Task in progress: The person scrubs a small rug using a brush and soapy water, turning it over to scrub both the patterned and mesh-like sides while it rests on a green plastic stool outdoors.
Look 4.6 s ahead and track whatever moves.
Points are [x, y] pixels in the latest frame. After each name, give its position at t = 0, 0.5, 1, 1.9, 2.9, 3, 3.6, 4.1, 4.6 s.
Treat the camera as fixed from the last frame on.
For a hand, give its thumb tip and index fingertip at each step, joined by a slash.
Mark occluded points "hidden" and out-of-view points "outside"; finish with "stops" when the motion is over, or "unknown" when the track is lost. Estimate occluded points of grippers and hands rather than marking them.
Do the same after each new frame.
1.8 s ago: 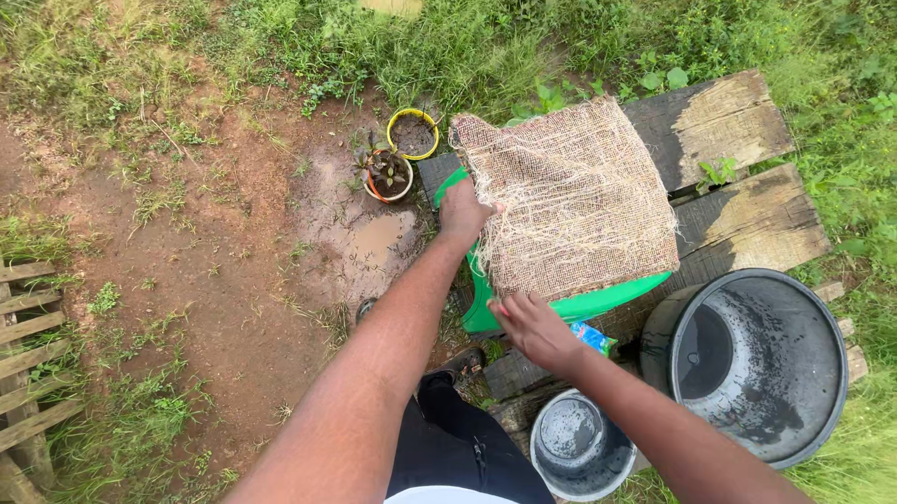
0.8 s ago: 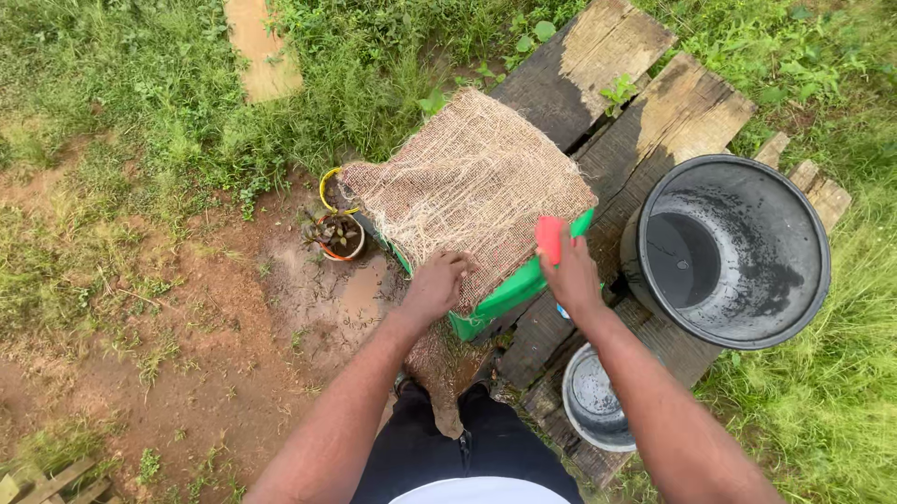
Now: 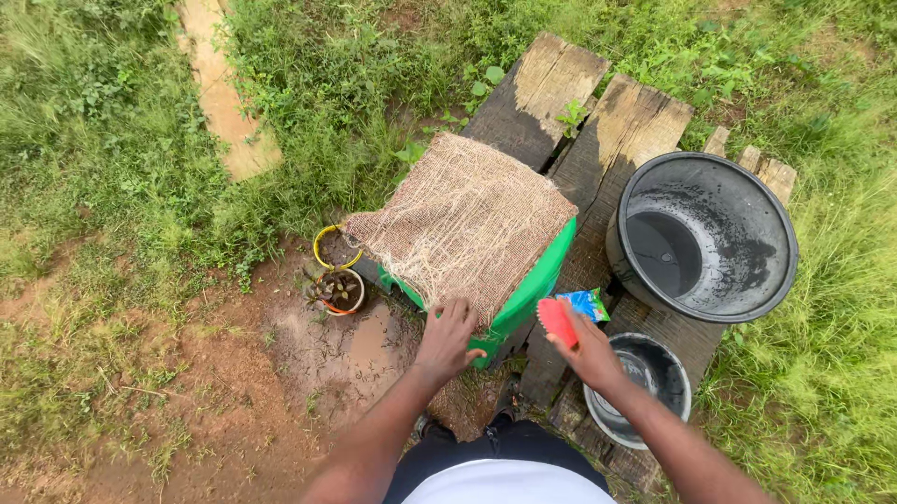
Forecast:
small beige woven rug: [462, 227] [476, 218] [491, 224] [470, 223] [472, 228] [471, 236] [476, 235] [473, 241] [466, 239]
red scrub brush: [556, 322] [596, 307] [588, 242] [462, 199] [398, 245] [408, 204] [402, 281] [425, 293] [449, 253]
left hand: [485, 350]/[472, 307] [518, 297]/[509, 286] [563, 311]/[552, 300] [403, 300]/[395, 266] [422, 303]/[406, 273] [423, 306]/[406, 276] [413, 304]/[400, 306] [407, 310]/[399, 308] [403, 311]/[399, 310]
right hand: [553, 335]/[567, 295] [594, 308]/[596, 294] [581, 248]/[590, 222] [450, 217]/[469, 185] [411, 252]/[391, 218] [418, 219]/[409, 184] [409, 285]/[404, 247] [436, 296]/[427, 258] [449, 274]/[454, 236]

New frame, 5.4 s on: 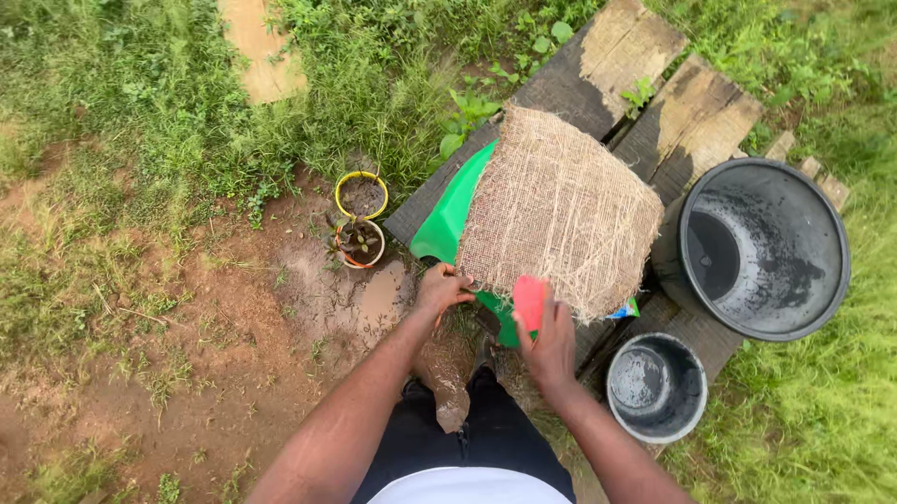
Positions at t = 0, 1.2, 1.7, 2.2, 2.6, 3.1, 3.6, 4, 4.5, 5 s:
small beige woven rug: [558, 217] [567, 204] [566, 200] [568, 200] [567, 200] [564, 202] [554, 210] [544, 224] stops
red scrub brush: [530, 301] [493, 224] [467, 244] [482, 272] [470, 323] [506, 196] [502, 175] [522, 152] [500, 169] [480, 199]
left hand: [470, 274]/[459, 271] [429, 241]/[457, 256] [466, 275]/[468, 273] [470, 284]/[470, 274] [425, 269]/[446, 274] [455, 274]/[458, 265] [465, 272]/[446, 249] [472, 274]/[454, 237] [472, 278]/[458, 245] [474, 272]/[460, 237]
right hand: [513, 320]/[544, 285] [485, 248]/[511, 209] [474, 261]/[475, 217] [495, 278]/[473, 237] [478, 326]/[466, 286] [496, 216]/[510, 179] [488, 197]/[501, 167] [508, 172]/[524, 141] [498, 188]/[506, 149] [487, 207]/[486, 173]

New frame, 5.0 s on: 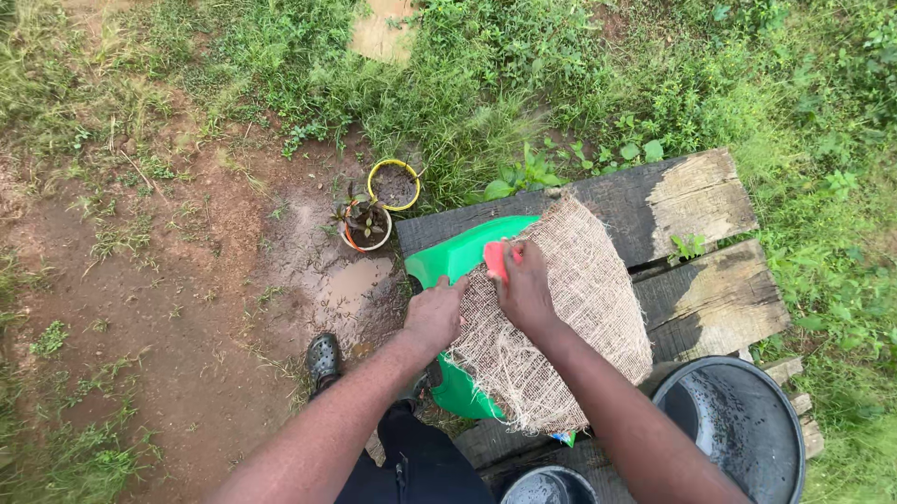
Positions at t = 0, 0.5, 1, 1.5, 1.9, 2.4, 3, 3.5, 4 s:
small beige woven rug: [549, 315] [557, 320] [562, 314] [559, 316] [552, 311] [541, 306] [542, 300] [579, 296] [513, 302]
red scrub brush: [498, 260] [517, 268] [583, 273] [552, 324] [545, 366] [606, 450] [591, 410] [668, 435] [515, 429]
left hand: [457, 323]/[461, 284] [463, 329]/[466, 288] [466, 322]/[471, 277] [445, 307]/[467, 285] [452, 313]/[443, 276] [466, 296]/[462, 297] [473, 293]/[469, 289] [525, 234]/[523, 230] [387, 276]/[387, 269]
right hand: [500, 271]/[515, 241] [520, 279]/[533, 251] [557, 281]/[582, 269] [530, 322]/[556, 317] [537, 373]/[572, 363] [646, 474]/[623, 446] [621, 398]/[609, 395] [661, 414]/[677, 413] [510, 412]/[519, 406]

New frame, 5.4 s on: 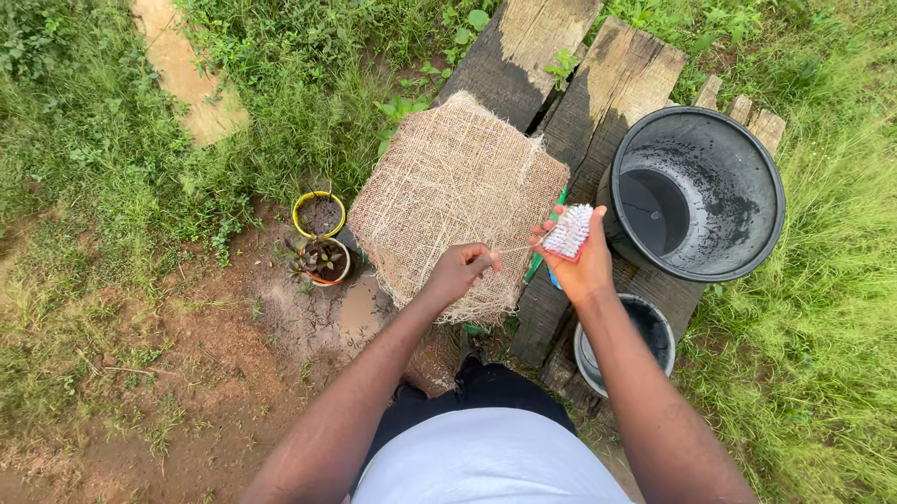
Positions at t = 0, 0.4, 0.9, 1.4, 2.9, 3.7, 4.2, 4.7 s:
red scrub brush: [568, 232] [608, 286] [489, 285] [491, 279] [520, 242] [544, 204] [481, 229] [495, 249]
left hand: [495, 256]/[494, 268] [316, 252]/[290, 243] [469, 304]/[458, 253] [479, 291]/[463, 244] [450, 298]/[456, 238] [451, 293]/[450, 233] stops
right hand: [605, 209]/[560, 212] [618, 264]/[610, 267] [493, 297]/[505, 258] [507, 283]/[510, 243] [496, 266]/[519, 237] [520, 228]/[540, 198] [499, 222]/[508, 198] [502, 251]/[493, 221]

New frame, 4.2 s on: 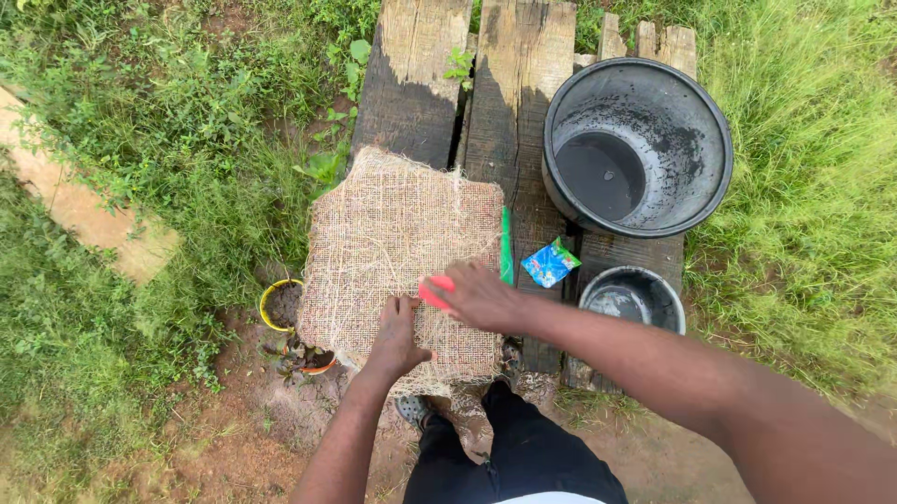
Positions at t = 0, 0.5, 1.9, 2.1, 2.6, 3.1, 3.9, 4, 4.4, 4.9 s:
small beige woven rug: [404, 269] [403, 271] [404, 271] [400, 269] [408, 268] [416, 266] [427, 275] stops
red scrub brush: [437, 291] [459, 308] [516, 219] [458, 314] [523, 278] [504, 294] [445, 319] [392, 341] [366, 355] [355, 328]
left hand: [432, 357]/[414, 301] [433, 361]/[414, 303] [438, 359]/[415, 303] [437, 361]/[414, 304] [413, 333]/[390, 303] [328, 316]/[309, 317] [354, 351]/[326, 334] [354, 349]/[323, 342] [373, 362]/[344, 358] [385, 363]/[361, 367]
right hand: [453, 276]/[452, 248] [467, 307]/[446, 281] [489, 250]/[491, 219] [468, 321]/[442, 295] [516, 284]/[517, 281] [486, 309]/[502, 295] [436, 331]/[452, 285] [395, 353]/[395, 298] [392, 357]/[351, 351] [374, 319]/[328, 314]

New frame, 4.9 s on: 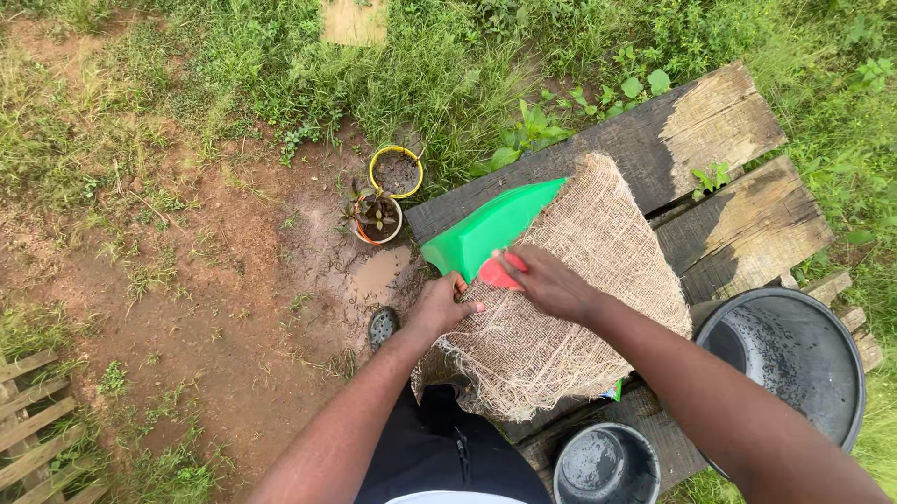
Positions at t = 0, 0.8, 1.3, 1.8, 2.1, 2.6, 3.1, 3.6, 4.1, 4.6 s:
small beige woven rug: [568, 290] [552, 279] [556, 287] [557, 295] [556, 299] [548, 299] [561, 298] [573, 288] stops
red scrub brush: [502, 272] [551, 234] [496, 256] [517, 230] [520, 246] [544, 223] [519, 243] [571, 229] [544, 261] [456, 291]
left hand: [480, 311]/[460, 294] [467, 304]/[458, 231] [469, 311]/[452, 233] [467, 311]/[471, 246] [466, 316]/[479, 259] [461, 318]/[475, 263] [473, 293]/[472, 261] [534, 212]/[571, 194] [531, 218]/[568, 196] [534, 206]/[564, 194]
right hand: [517, 281]/[502, 244] [516, 245]/[548, 226] [495, 268]/[519, 235] [515, 240]/[545, 213] [518, 255]/[543, 223] [542, 239]/[565, 202] [504, 252]/[539, 225] [547, 240]/[582, 221] [506, 263]/[543, 251] [450, 297]/[481, 275]

